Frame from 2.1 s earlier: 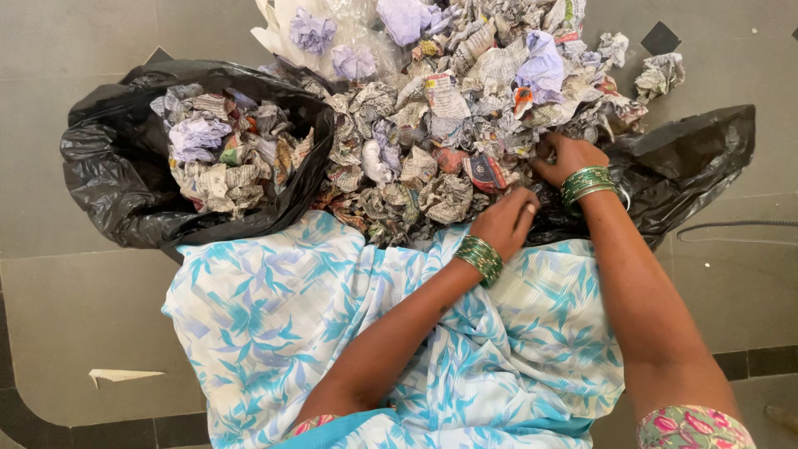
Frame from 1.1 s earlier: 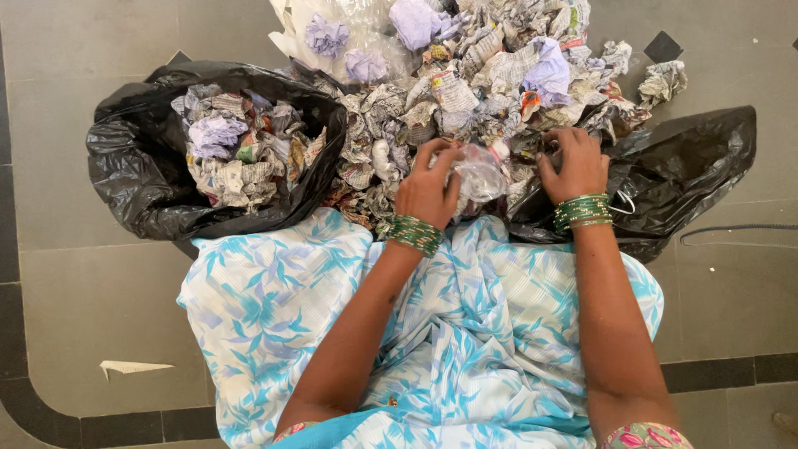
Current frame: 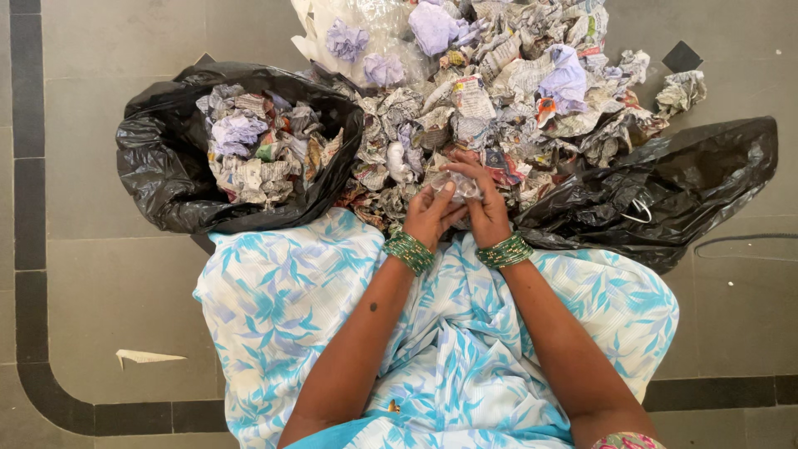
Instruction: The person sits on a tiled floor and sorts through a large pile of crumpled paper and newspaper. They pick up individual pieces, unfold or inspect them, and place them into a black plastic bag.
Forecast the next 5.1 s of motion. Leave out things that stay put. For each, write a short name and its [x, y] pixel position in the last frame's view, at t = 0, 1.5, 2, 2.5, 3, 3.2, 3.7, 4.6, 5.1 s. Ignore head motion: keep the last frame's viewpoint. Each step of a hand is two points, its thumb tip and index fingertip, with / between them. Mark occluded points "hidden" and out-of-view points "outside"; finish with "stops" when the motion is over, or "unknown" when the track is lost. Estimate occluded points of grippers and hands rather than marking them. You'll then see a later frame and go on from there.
clear plastic wrapper: [459, 188] [448, 191] [486, 185] [688, 181] [640, 198] [638, 198] [649, 193] [675, 181] [675, 181]
black plastic bag with white string: [655, 193] [655, 193] [655, 193] [655, 193] [687, 176] [676, 177] [672, 173] [698, 183] [683, 199]
left hand: [449, 184]/[457, 178] [450, 196]/[440, 156] [479, 200]/[467, 151] [605, 209]/[619, 180] [566, 201]/[560, 205] [559, 173]/[553, 170] [530, 176]/[536, 174] [590, 218]/[560, 215] [550, 212]/[555, 201]
right hand: [463, 188]/[450, 165] [462, 191]/[447, 171] [484, 173]/[478, 166] [710, 171]/[702, 166] [641, 188]/[650, 183] [646, 182]/[656, 183] [638, 230]/[649, 204] [700, 247]/[680, 251] [699, 268]/[717, 262]

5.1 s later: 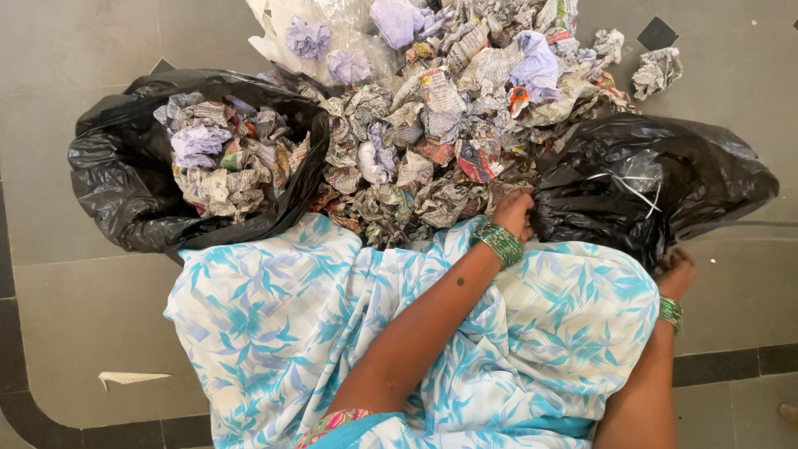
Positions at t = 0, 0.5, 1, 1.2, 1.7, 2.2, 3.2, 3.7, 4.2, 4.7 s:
black plastic bag with white string: [648, 185] [622, 193] [606, 201] [599, 207] [590, 205] [587, 203] [583, 192] [595, 192] [591, 198] [591, 198]
dark grey cable: [754, 223] [733, 170] [718, 180] [722, 181] [718, 226] [714, 219] stops
left hand: [529, 202]/[533, 192] [524, 201]/[535, 201] [576, 195]/[580, 153] [550, 202]/[539, 178] [543, 206]/[527, 196] [526, 162]/[521, 142] [555, 244]/[537, 237] [554, 236]/[556, 231] [435, 238]/[438, 229] [422, 260]/[423, 253]
right hand: [677, 250]/[695, 242] [669, 173]/[733, 161] [655, 187]/[640, 184] [660, 183]/[643, 179] [637, 222]/[659, 199] [656, 187]/[650, 199] [578, 234]/[606, 172] [590, 231]/[629, 174] [678, 294]/[666, 293] [451, 229]/[443, 177]

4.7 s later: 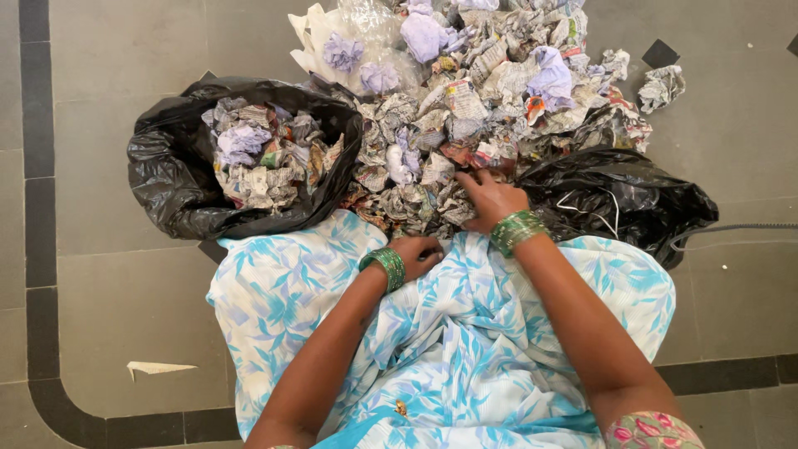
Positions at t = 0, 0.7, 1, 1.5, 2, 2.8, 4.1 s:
newspaper sheet with brown leaf patch: [454, 202] [450, 166] [431, 178] [419, 181] [414, 170] [437, 170] [460, 172]
left hand: [439, 257]/[440, 252] [425, 204]/[426, 187] [419, 180]/[413, 161] [404, 179]/[412, 172] [395, 166]/[405, 160] [397, 172]/[401, 167] [431, 194]/[426, 165]
right hand: [469, 228]/[463, 176] [453, 185]/[464, 160] [440, 201]/[442, 178] [424, 196]/[431, 157] [419, 201]/[429, 168] [472, 161]/[472, 154] [492, 156]/[504, 148]

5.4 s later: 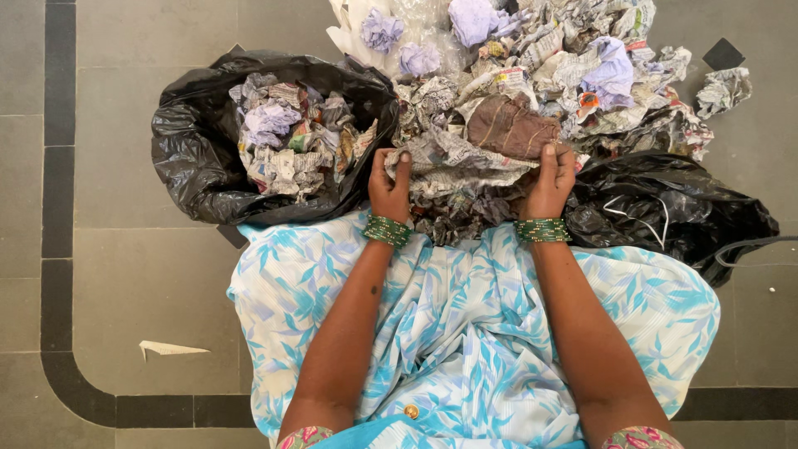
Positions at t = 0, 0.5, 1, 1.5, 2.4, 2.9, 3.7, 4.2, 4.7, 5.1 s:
newspaper sheet with brown leaf patch: [476, 150] [465, 166] [469, 180] [471, 186] [479, 195] [458, 177] [485, 178] [468, 174] [477, 163] [484, 170]
left hand: [407, 156]/[403, 158] [446, 191]/[417, 147] [458, 210]/[449, 185] [435, 189]/[429, 180] [423, 184]/[412, 156] [379, 158]/[383, 155] [427, 186]/[420, 152] [405, 188]/[387, 129] [457, 207]/[445, 140] [490, 215]/[488, 158]
right hand: [550, 149]/[543, 157] [472, 190]/[501, 143] [450, 218]/[486, 148] [504, 181]/[503, 166] [526, 177]/[542, 154] [525, 190]/[522, 155] [519, 181]/[569, 129] [518, 193]/[553, 132] [494, 203]/[514, 153] [515, 179]/[510, 164]

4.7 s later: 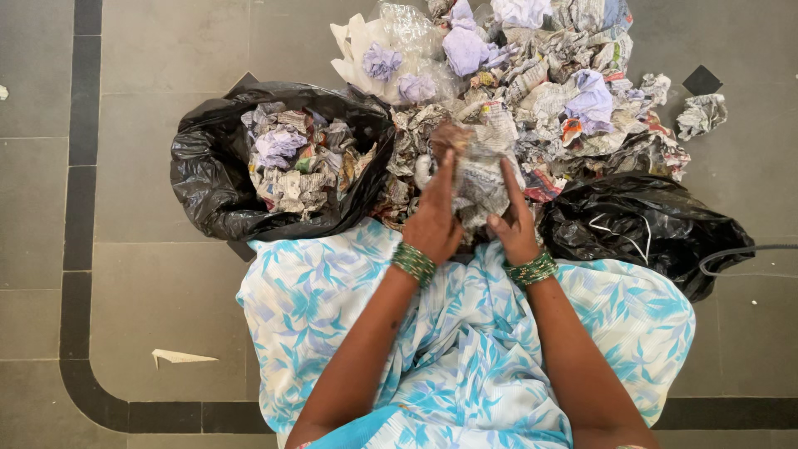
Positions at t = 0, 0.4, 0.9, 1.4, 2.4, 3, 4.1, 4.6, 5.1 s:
newspaper sheet with brown leaf patch: [474, 178] [481, 185] [470, 192] [440, 179] [471, 210] [448, 205] [457, 207] [467, 211] [458, 233]
left hand: [455, 220]/[443, 157] [487, 228]/[483, 174] [453, 171]/[446, 163] [396, 133]/[375, 114] [448, 212]/[470, 183] [426, 214]/[434, 172] [449, 209]/[446, 193] [458, 213]/[463, 198] [458, 208]/[476, 204]
right hand: [491, 217]/[510, 169] [511, 193]/[507, 180] [471, 220]/[494, 175] [475, 217]/[483, 176] [471, 214]/[482, 184] [444, 233]/[459, 187] [467, 217]/[461, 180] [472, 201]/[479, 194] [468, 220]/[460, 219]

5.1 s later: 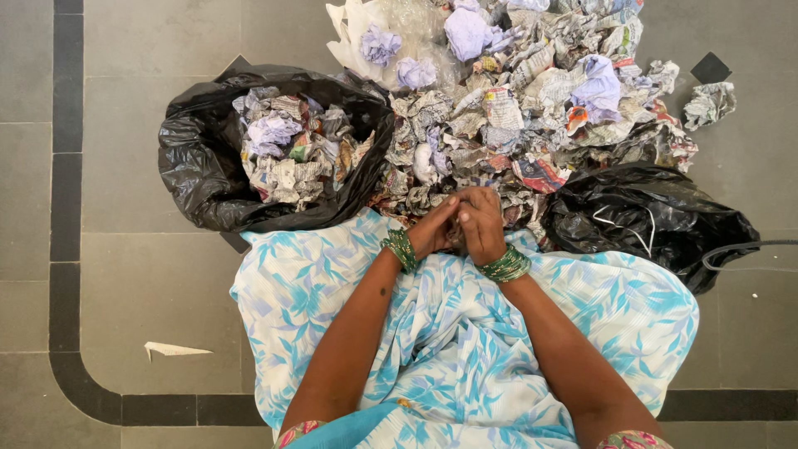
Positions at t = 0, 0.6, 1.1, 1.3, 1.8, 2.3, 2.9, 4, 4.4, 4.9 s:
newspaper sheet with brown leaf patch: [455, 224] [441, 213] [375, 171] [302, 153] [277, 137] [287, 139] [299, 149] stops
newspaper scrap with red print: [539, 172] [539, 172] [539, 172] [539, 172] [539, 172] [539, 172] [532, 179] [453, 192] [456, 189] [462, 187]
left hand: [455, 199]/[473, 195] [434, 190]/[440, 192] [360, 145]/[371, 133] [271, 121]/[301, 139] [269, 136]/[251, 126] [309, 141]/[292, 121] [314, 138]/[313, 109] [435, 190]/[439, 178] [429, 185]/[431, 174] [425, 186]/[428, 175]
right hand: [466, 212]/[457, 211] [471, 197]/[461, 179] [468, 193]/[465, 177] [467, 193]/[462, 182] [466, 194]/[461, 183] [468, 192]/[464, 181] [516, 178]/[533, 156] [468, 200]/[471, 184] [473, 192]/[487, 177] [491, 183]/[504, 179]

